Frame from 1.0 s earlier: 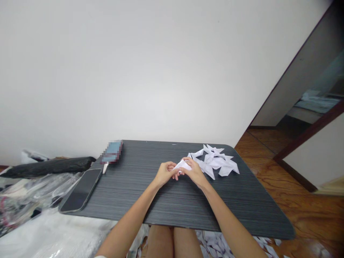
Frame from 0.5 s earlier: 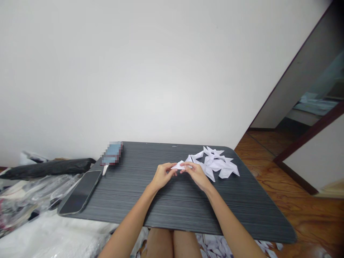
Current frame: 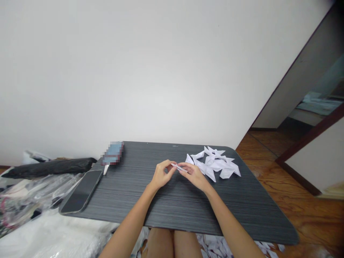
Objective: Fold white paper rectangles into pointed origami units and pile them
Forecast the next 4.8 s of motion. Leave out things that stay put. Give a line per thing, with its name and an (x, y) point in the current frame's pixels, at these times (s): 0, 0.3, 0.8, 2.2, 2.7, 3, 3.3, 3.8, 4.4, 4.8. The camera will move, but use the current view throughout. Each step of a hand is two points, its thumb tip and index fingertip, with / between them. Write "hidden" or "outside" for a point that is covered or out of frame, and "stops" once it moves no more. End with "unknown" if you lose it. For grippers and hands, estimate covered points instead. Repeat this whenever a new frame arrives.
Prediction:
folded white origami paper: (179, 168) (179, 166) (173, 173) (171, 174) (171, 175) (170, 176) (171, 174) (170, 176) stops
left hand: (176, 168)/(178, 166) (174, 166)/(179, 165) (167, 171)/(176, 171) (171, 181)/(172, 180) (169, 179)/(173, 178) (167, 180)/(171, 179) (171, 178)/(171, 177) (166, 179)/(169, 181) (163, 175)/(163, 178) (164, 177)/(168, 175)
right hand: (181, 171)/(177, 166) (183, 167)/(180, 166) (172, 181)/(168, 180) (174, 179)/(170, 178) (176, 178)/(172, 181) (176, 179)/(172, 180) (173, 178)/(171, 180) (176, 180)/(172, 181) (177, 176)/(178, 179) (179, 175)/(175, 173)

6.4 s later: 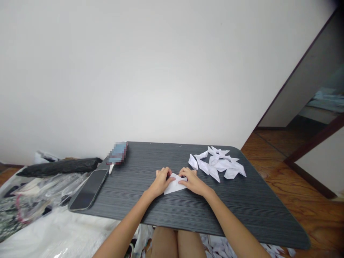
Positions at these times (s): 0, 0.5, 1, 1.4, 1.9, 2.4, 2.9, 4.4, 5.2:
folded white origami paper: (174, 185) (176, 178) (175, 172) (176, 172) (175, 173) (175, 167) (172, 166) (177, 166) (175, 172)
left hand: (175, 178)/(172, 177) (172, 179)/(174, 181) (169, 174)/(171, 173) (171, 177)/(179, 175) (164, 179)/(167, 181) (167, 166)/(166, 165) (168, 164)/(171, 168) (169, 168)/(169, 166) (168, 179)/(169, 176)
right hand: (178, 181)/(178, 178) (182, 178)/(179, 181) (181, 173)/(180, 173) (183, 176)/(177, 176) (186, 177)/(183, 176) (179, 168)/(178, 167) (179, 170)/(175, 171) (187, 165)/(185, 163) (185, 175)/(183, 178)

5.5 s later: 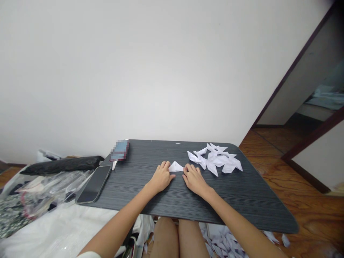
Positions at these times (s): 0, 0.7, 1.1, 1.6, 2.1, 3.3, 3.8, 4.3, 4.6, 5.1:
folded white origami paper: (176, 168) (181, 154) (180, 158) (179, 155) (179, 157) (179, 159) (179, 163) (181, 167) stops
left hand: (175, 176)/(172, 172) (178, 159)/(178, 162) (177, 158)/(178, 154) (174, 154)/(176, 153) (179, 157)/(178, 154) (179, 157)/(180, 158) (178, 158)/(178, 155) (180, 171)/(180, 169) (178, 169)/(179, 169) (174, 165)/(177, 168)
right hand: (185, 175)/(183, 171) (179, 158)/(177, 160) (183, 157)/(178, 159) (185, 156)/(180, 152) (182, 157)/(181, 149) (185, 156)/(181, 154) (183, 160)/(183, 161) (185, 168)/(183, 169) stops

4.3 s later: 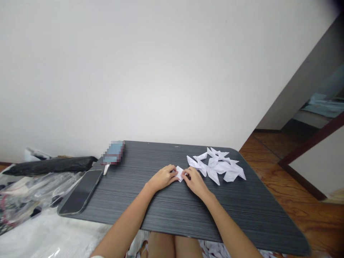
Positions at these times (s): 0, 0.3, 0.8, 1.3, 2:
left hand: (179, 179)/(179, 176) (177, 176)/(178, 176) (172, 172)/(175, 174) (172, 171)/(173, 171) (177, 175)/(175, 172)

